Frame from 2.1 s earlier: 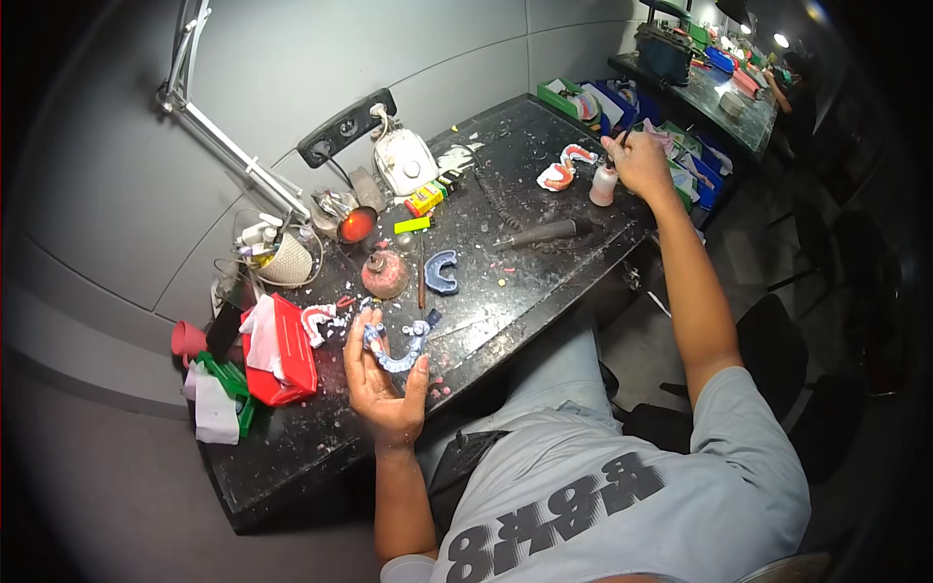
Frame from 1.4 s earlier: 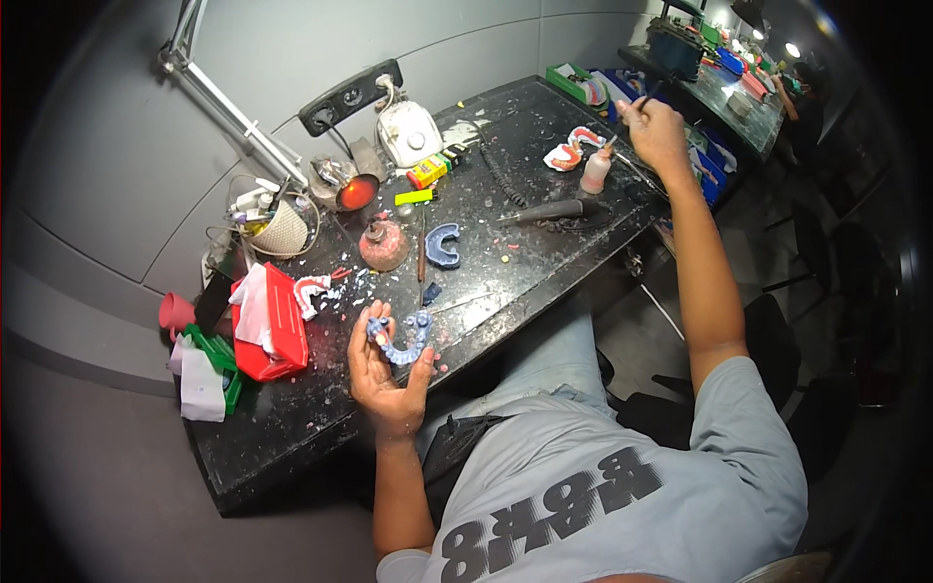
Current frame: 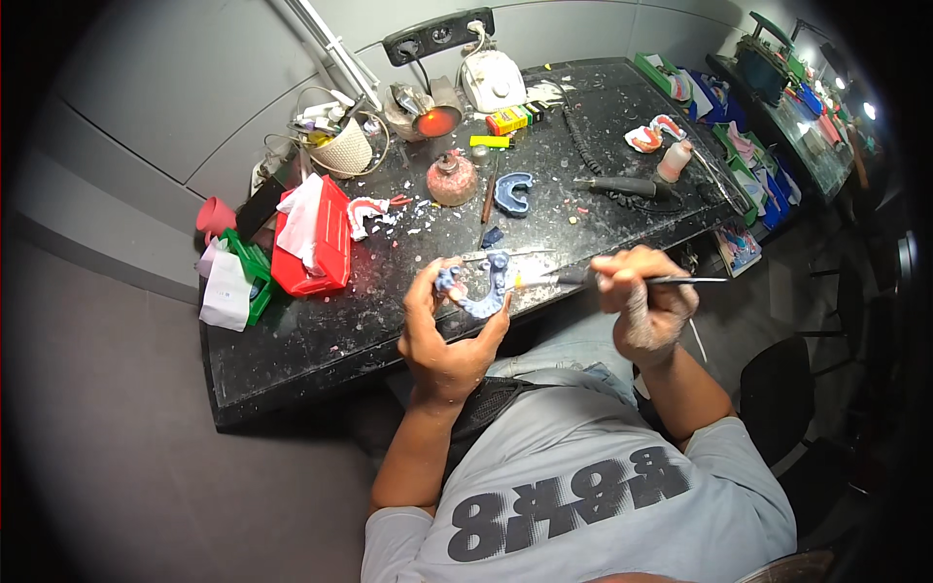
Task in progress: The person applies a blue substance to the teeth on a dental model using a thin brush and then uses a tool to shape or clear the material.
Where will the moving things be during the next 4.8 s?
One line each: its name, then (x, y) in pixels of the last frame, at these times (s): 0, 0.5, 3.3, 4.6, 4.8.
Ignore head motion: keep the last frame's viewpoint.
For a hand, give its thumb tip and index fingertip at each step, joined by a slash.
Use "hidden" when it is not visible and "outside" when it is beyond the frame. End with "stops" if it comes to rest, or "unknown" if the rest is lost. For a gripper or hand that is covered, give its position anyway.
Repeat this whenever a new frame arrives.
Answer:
light blue dental model: (478, 294) (492, 290) (361, 278) (406, 214) (403, 205)
thin black brush: (624, 280) (595, 282) hidden hidden hidden
left hand: (498, 298)/(440, 260) (496, 302)/(469, 263) (384, 279)/(336, 266) (423, 224)/(381, 183) (416, 221)/(380, 178)
right hand: (612, 276)/(605, 272) (557, 283)/(562, 271) (812, 152)/(813, 150) (588, 150)/(583, 141) (579, 215)/(585, 206)

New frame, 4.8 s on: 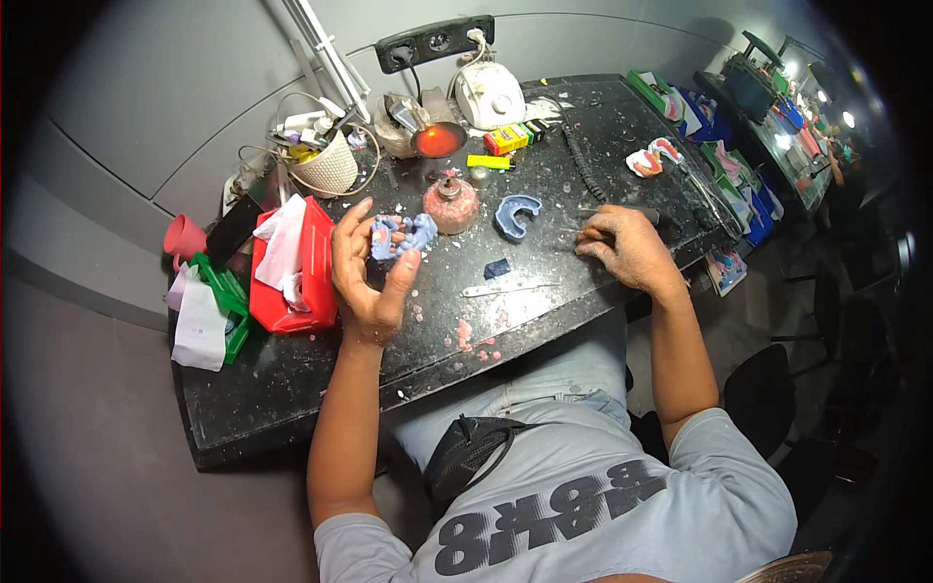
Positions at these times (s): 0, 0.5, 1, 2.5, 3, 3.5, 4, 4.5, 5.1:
light blue dental model: (402, 238) (403, 242) (383, 258) (380, 259) (382, 262) (416, 271) (377, 263) (393, 271) (407, 282)
wooden-handled wax knife: hidden hidden hidden hidden hidden hidden (536, 218) (505, 221) (491, 258)
small white artificial tooth: hidden hidden (452, 213) hidden hidden hidden hidden (430, 242) (426, 285)
left hand: (417, 256)/(375, 205) (386, 250)/(401, 219) (358, 252)/(380, 229) (398, 274)/(369, 259) (411, 273)/(365, 267) (437, 283)/(415, 278) (413, 271)/(364, 264) (371, 273)/(378, 260) (393, 285)/(397, 265)
right hand: (583, 246)/(588, 236) (568, 237)/(562, 227) (459, 218)/(445, 210) (461, 282)/(431, 247) (454, 274)/(438, 237) (449, 250)/(432, 235) (473, 200)/(455, 195) (441, 247)/(433, 234) (447, 286)/(445, 277)

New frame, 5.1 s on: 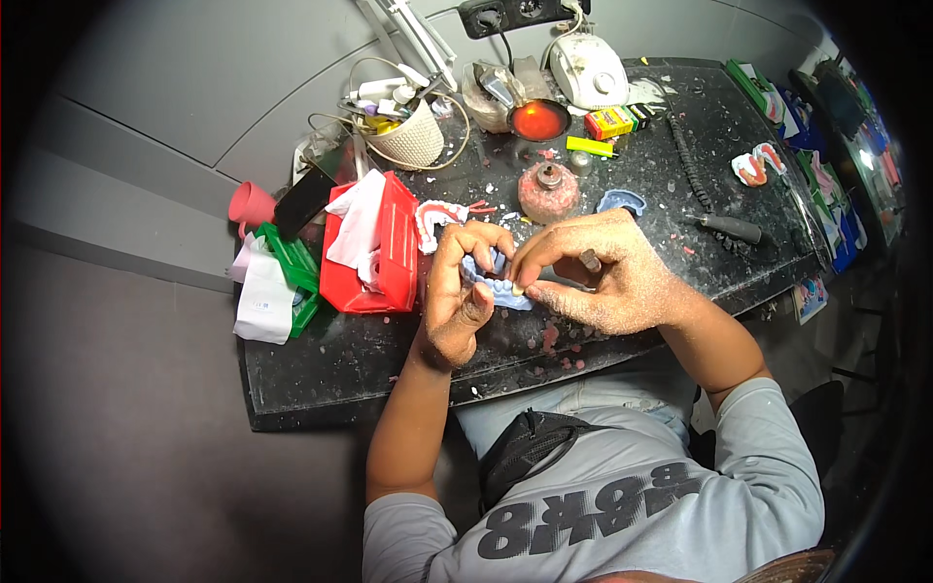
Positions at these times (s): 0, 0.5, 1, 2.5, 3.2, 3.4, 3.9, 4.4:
light blue dental model: (497, 286) (495, 283) (459, 253) (481, 265) (487, 265) stops
wooden-handled wax knife: (589, 261) (593, 265) hidden (634, 295) (584, 309) (586, 310) stops
small white artificial tooth: (518, 289) (520, 286) (470, 251) (496, 262) (504, 261) stops
left hand: (483, 293)/(487, 261) (489, 298)/(486, 261) (422, 264)/(447, 236) (475, 302)/(470, 240) (501, 313)/(481, 246) (506, 312)/(485, 246) unknown
right hand: (541, 292)/(539, 281) (538, 289)/(532, 273) (640, 400)/(618, 404) (551, 295)/(555, 264) (542, 295)/(529, 271) (544, 298)/(528, 272) (544, 292)/(521, 273) (554, 299)/(521, 278)

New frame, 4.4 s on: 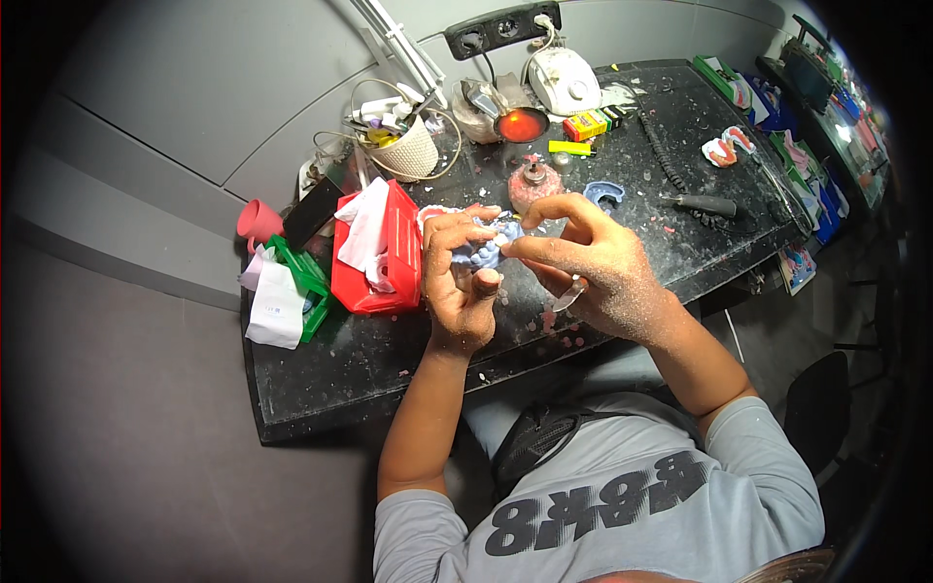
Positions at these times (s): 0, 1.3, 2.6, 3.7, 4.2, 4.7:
light blue dental model: (488, 243) (457, 243) (458, 239) (450, 255) (508, 277) (525, 291)
wooden-handled wax knife: (576, 286) (617, 244) (603, 131) (606, 137) (603, 191) (593, 275)
small white artificial tooth: (501, 240) (464, 238) hidden (439, 257) (481, 268) (523, 281)
left hand: (504, 282)/(484, 231) (419, 260)/(447, 214) (429, 254)/(449, 214) (386, 233)/(456, 216) (466, 225)/(534, 238) (498, 228)/(557, 248)
right hand: (549, 275)/(517, 252) (607, 251)/(596, 238) (608, 127)/(598, 120) (606, 130)/(598, 127) (559, 240)/(553, 216) (575, 306)/(536, 262)

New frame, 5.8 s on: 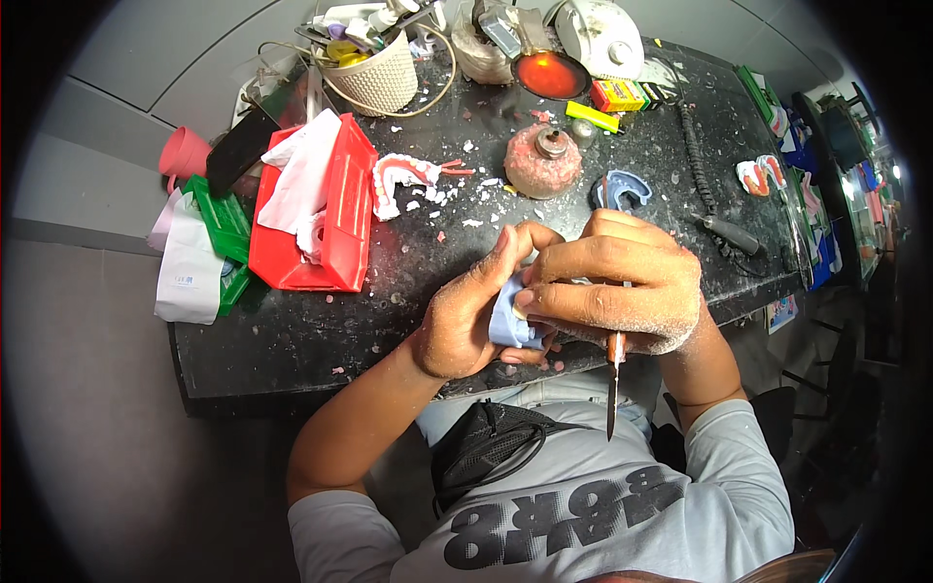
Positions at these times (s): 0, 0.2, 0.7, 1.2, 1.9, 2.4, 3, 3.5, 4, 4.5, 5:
light blue dental model: (512, 315) (509, 315) (509, 316) (510, 317) (509, 314) (508, 285) (473, 219) (468, 229) (462, 215) (445, 195) (438, 189)
wooden-handled wax knife: (617, 341) (613, 339) (609, 340) (613, 341) (607, 341) (644, 220) (659, 117) (643, 118) stops
small white artificial tooth: (519, 310) hidden hidden hidden hidden (510, 290) hidden hidden hidden hidden hidden
left hand: (495, 216)/(571, 258) (492, 214)/(570, 257) (494, 216)/(558, 267) (501, 217)/(548, 272) (498, 215)/(555, 267) (460, 212)/(539, 246) (435, 230)/(450, 202) (417, 227)/(441, 206) (421, 225)/(431, 204) (463, 218)/(421, 198) (453, 213)/(406, 193)
right hand: (552, 328)/(536, 302) (572, 365)/(537, 299) (570, 354)/(535, 295) (574, 357)/(537, 300) (576, 360)/(535, 297) (655, 226)/(611, 191) (677, 110)/(660, 99) (658, 111)/(648, 103) stops

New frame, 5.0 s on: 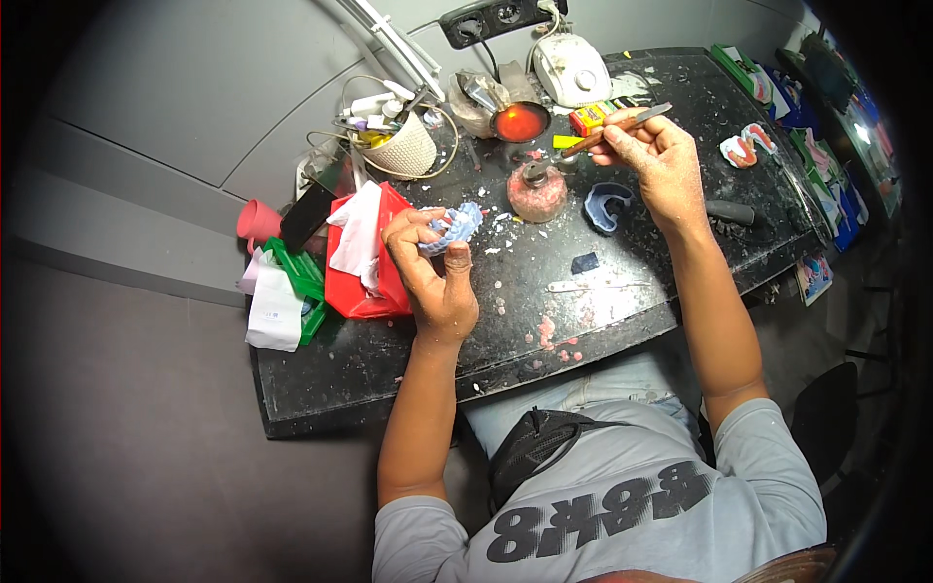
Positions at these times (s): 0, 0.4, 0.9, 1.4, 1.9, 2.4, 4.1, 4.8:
left hand: (463, 242)/(432, 234) (461, 240)/(431, 230) (461, 241)/(429, 231) (443, 242)/(424, 229) (461, 246)/(427, 229) (452, 243)/(418, 226) (437, 263)/(416, 237) (431, 268)/(418, 243)

